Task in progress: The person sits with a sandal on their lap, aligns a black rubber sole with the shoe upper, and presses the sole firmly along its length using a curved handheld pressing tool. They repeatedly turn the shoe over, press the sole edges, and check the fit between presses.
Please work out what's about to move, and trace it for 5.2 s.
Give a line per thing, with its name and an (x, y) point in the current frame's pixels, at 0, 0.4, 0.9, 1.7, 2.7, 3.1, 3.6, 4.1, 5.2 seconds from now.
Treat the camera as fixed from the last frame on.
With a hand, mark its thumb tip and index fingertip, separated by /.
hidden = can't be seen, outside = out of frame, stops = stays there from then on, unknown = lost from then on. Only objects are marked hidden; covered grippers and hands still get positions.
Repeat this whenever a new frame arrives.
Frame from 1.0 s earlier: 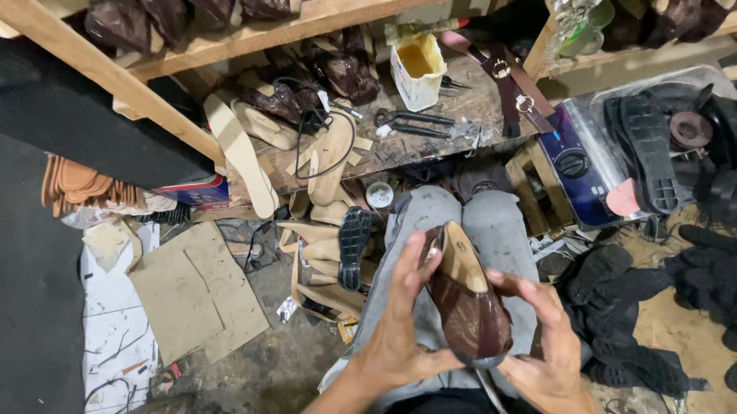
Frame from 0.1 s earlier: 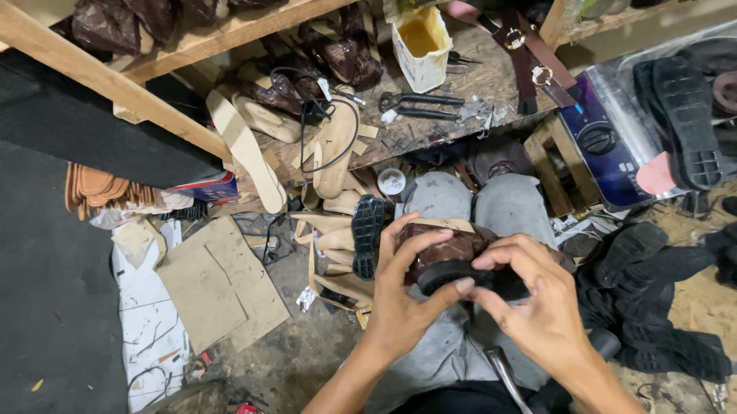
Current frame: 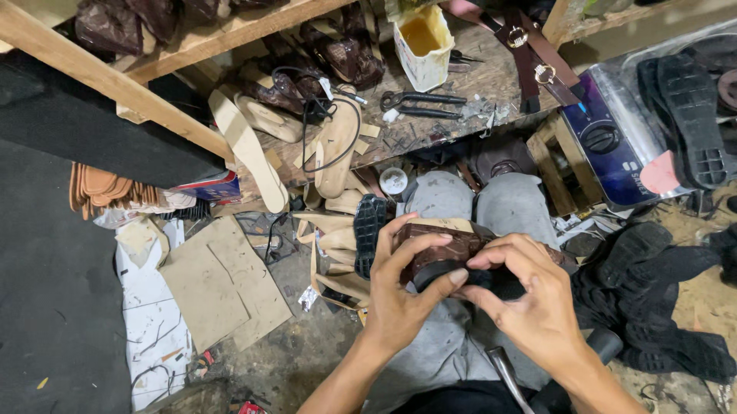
brown sandal with black sole on a wooden last: (466, 258) (465, 246) (456, 248) (468, 254) (482, 254) (487, 255) (486, 256) (514, 217) (506, 257)
left hand: (458, 278)/(443, 241) (429, 250)/(417, 228) (444, 266)/(423, 236) (484, 284)/(475, 233) (523, 275)/(517, 232) (538, 274)/(536, 234) (541, 280)/(539, 236) (520, 246)/(502, 192) (497, 313)/(503, 258)
right hand: (463, 294)/(480, 264) (476, 276)/(487, 242) (469, 270)/(475, 249) (509, 280)/(521, 266) (541, 279)/(553, 252) (556, 267)/(571, 253) (559, 261)/(553, 243) (531, 252)/(576, 180) (510, 306)/(511, 298)

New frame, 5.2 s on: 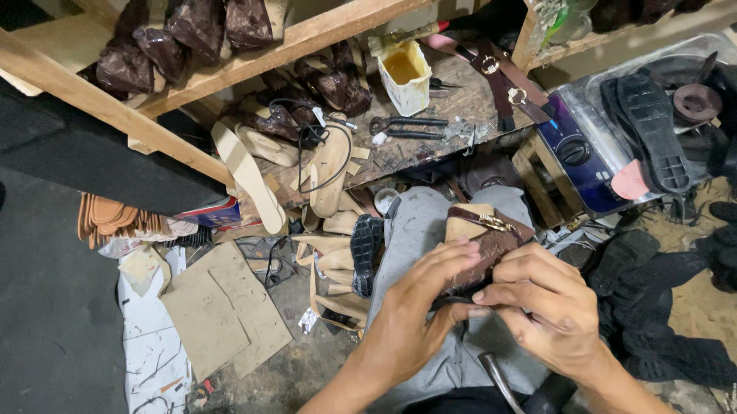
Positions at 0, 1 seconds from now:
brown sandal with black sole on a wooden last: (478, 255) (454, 251)
left hand: (473, 306)/(473, 254) (441, 280)/(431, 255)
right hand: (487, 302)/(485, 292) (458, 274)/(474, 247)

